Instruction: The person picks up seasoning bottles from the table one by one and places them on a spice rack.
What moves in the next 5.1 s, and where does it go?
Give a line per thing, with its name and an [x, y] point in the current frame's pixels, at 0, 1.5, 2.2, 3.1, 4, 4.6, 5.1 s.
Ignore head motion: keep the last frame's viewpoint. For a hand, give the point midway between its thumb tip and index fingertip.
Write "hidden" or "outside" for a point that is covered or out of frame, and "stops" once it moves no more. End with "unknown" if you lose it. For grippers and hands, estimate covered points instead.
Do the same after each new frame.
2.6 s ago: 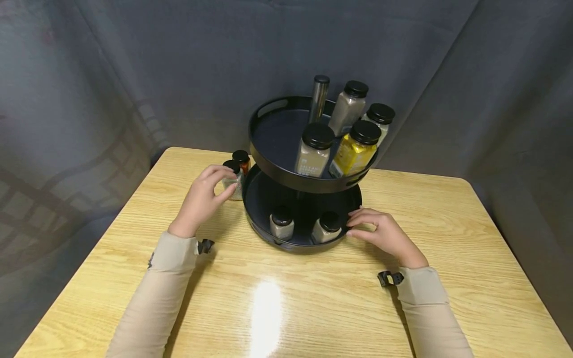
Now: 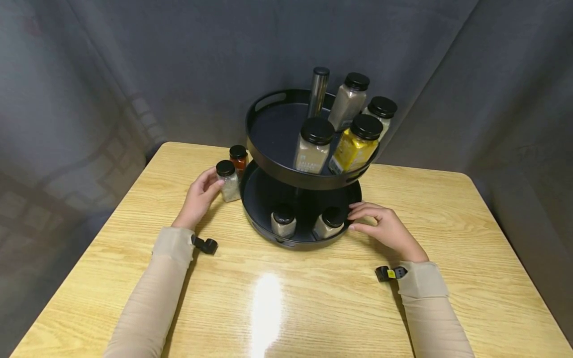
pale gray seasoning bottle with black lid: [228, 181] [225, 175] [234, 174] [258, 189] [263, 198] stops
left hand: [221, 173] [217, 165] [227, 165] [253, 179] [257, 188] stops

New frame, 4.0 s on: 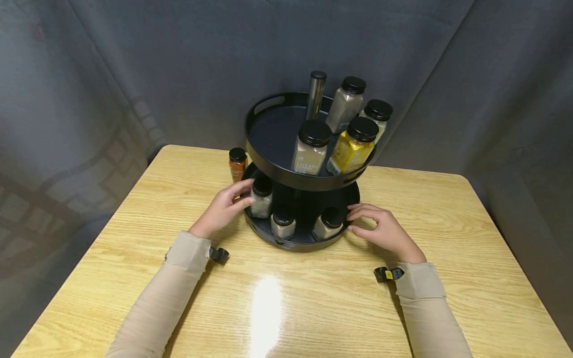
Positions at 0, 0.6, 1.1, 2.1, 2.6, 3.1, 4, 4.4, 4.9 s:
left hand: [256, 190] [258, 192] [256, 191] [253, 192] [243, 186] [243, 184] [246, 192] [247, 197] [252, 202]

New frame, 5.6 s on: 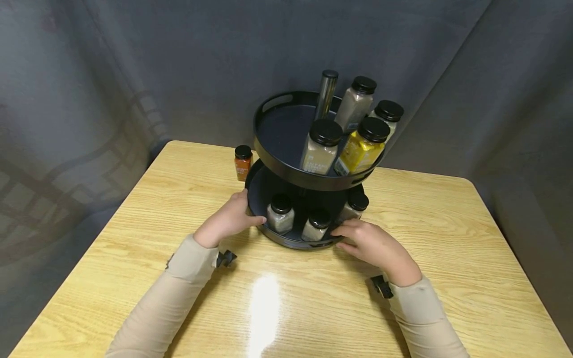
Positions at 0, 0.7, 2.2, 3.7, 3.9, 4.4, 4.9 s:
left hand: [261, 203] [256, 201] [242, 156] [242, 159] [242, 161] [242, 165] [239, 161]

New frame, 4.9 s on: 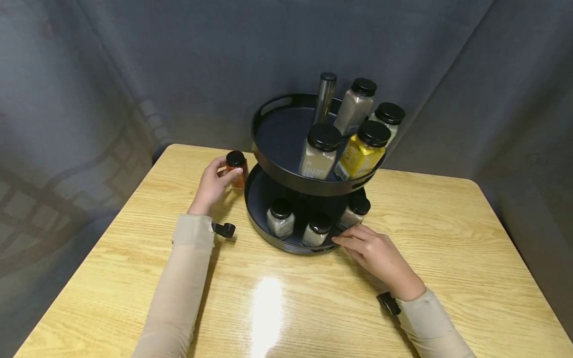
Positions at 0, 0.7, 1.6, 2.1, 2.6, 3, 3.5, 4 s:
red seasoning bottle with black lid: [236, 169] [241, 162] [257, 175] [259, 182] [260, 185] stops
left hand: [238, 164] [242, 154] [260, 168] [263, 177] [265, 180] [264, 183] stops

